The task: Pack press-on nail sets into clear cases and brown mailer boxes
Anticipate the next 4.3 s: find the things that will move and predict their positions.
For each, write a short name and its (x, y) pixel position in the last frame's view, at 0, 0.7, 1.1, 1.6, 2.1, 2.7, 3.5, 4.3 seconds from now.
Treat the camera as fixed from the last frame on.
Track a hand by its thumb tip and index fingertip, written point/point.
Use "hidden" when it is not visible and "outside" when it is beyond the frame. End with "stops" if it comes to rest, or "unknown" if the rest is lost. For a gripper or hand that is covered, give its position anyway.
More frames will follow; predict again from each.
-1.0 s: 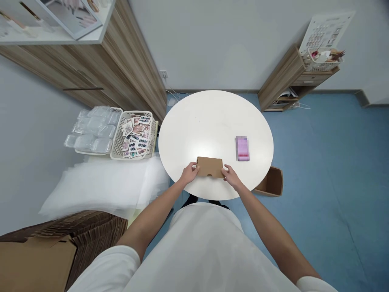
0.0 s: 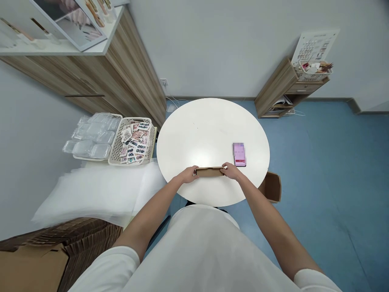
left hand: (199, 177)/(200, 170) (197, 170)/(197, 165) (196, 167)/(196, 164) (197, 170)/(198, 166) (197, 177)/(198, 170) (198, 173)/(196, 165) (197, 175)/(197, 169) (198, 170)/(195, 172)

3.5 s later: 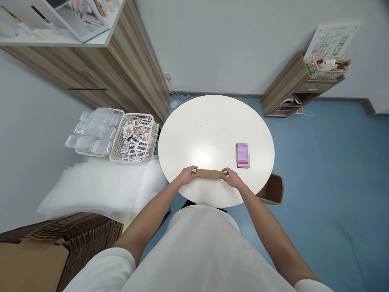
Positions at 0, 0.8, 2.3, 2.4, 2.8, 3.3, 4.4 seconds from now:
brown cardboard mailer box: (210, 174) (210, 172) (282, 198) (280, 194) (280, 194) hidden hidden
right hand: (221, 176)/(221, 171) (221, 174)/(221, 175) (324, 226)/(327, 223) (325, 227)/(326, 224) (290, 199)/(285, 191) (206, 181)/(204, 174) (142, 144)/(143, 143)

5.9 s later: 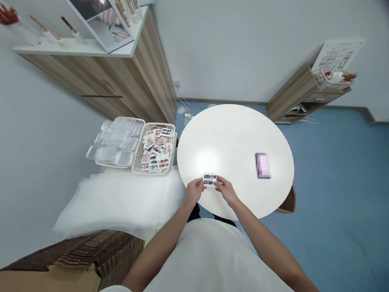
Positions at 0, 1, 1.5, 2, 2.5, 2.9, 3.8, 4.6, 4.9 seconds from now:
card of dark press-on nails: (210, 180) (210, 169) (211, 168) hidden hidden hidden (211, 165) stops
clear hinged plastic case: hidden hidden hidden hidden hidden hidden (214, 176) (248, 202) (240, 186)
left hand: (205, 181)/(205, 180) (209, 173)/(208, 168) (208, 173)/(206, 166) (185, 167)/(184, 161) (109, 138)/(111, 137) (108, 139)/(111, 139) (207, 173)/(206, 165) (245, 192)/(247, 192) (239, 190)/(238, 186)
right hand: (216, 182)/(214, 176) (213, 174)/(215, 164) (215, 174)/(218, 164) (190, 157)/(187, 154) (131, 136)/(125, 128) (129, 136)/(129, 130) (215, 189)/(211, 169) (261, 210)/(249, 200) (247, 196)/(243, 184)

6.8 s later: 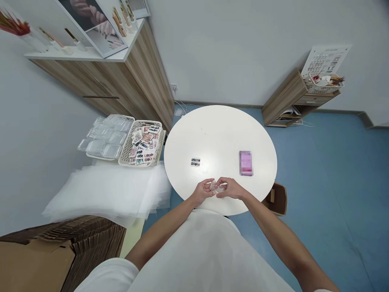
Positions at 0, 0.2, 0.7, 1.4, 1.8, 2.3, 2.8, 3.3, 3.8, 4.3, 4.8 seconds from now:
clear hinged plastic case: (217, 187) (217, 186) (215, 189) (218, 173) (216, 175) (214, 173) (213, 171) stops
left hand: (216, 194)/(215, 180) (215, 193)/(215, 179) (215, 189)/(214, 180) (212, 182)/(212, 177) (209, 182)/(210, 176) (206, 182)/(208, 176) (205, 183)/(208, 178) (202, 179)/(201, 173) (189, 165)/(188, 161) stops
right hand: (219, 197)/(219, 188) (218, 196)/(218, 187) (218, 187)/(219, 183) (222, 166)/(222, 163) (220, 176)/(220, 169) (219, 175)/(221, 167) (219, 180)/(220, 174) (217, 177)/(220, 170) (198, 169)/(201, 160) (197, 168)/(202, 160) (198, 166)/(199, 158)

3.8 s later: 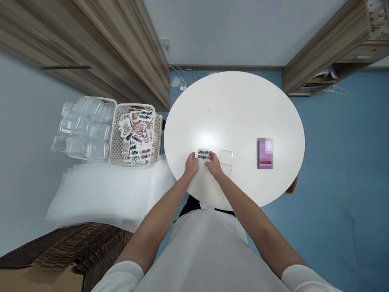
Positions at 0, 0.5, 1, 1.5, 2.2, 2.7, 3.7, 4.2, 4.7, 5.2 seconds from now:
card of dark press-on nails: (204, 154) (202, 155) (200, 156) (198, 158) (202, 158) (210, 169) (225, 171) (225, 171) (228, 176) (236, 194)
clear hinged plastic case: (226, 162) (226, 162) (226, 162) (226, 162) (226, 162) (226, 162) (226, 162) (226, 162) (228, 169) (237, 183)
left hand: (197, 159)/(195, 152) (198, 160)/(196, 153) (194, 159)/(194, 153) (191, 161)/(191, 156) (196, 161)/(196, 154) (206, 169)/(206, 164) (225, 178)/(220, 167) (219, 176)/(217, 168) (222, 176)/(220, 171) (228, 187)/(231, 184)
right hand: (208, 164)/(210, 152) (206, 163)/(211, 151) (207, 160)/(208, 149) (205, 163)/(199, 150) (207, 163)/(203, 152) (217, 173)/(216, 163) (229, 180)/(229, 170) (233, 168)/(233, 161) (236, 169)/(236, 166) (251, 185)/(247, 171)

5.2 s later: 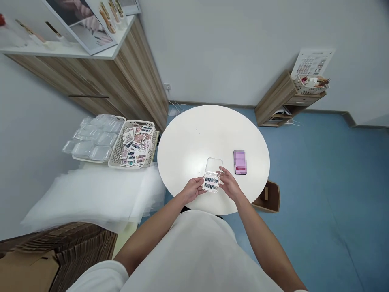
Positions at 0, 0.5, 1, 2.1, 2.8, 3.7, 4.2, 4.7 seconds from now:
card of dark press-on nails: (211, 183) (213, 182) (214, 182) (185, 153) (183, 150) stops
clear hinged plastic case: (212, 176) (213, 181) (214, 181) (185, 153) (183, 149) stops
left hand: (205, 179)/(208, 179) (205, 180)/(210, 179) (210, 186)/(209, 182) (182, 158)/(182, 156) (181, 155)/(181, 154) (128, 190)/(126, 185) (112, 194)/(118, 190) (108, 198)/(99, 191)
right hand: (221, 176)/(220, 168) (219, 182)/(220, 173) (219, 185)/(222, 175) (188, 158)/(187, 156) (186, 155)/(187, 153) (137, 184)/(128, 184) (118, 189)/(114, 191) (115, 183)/(110, 187)

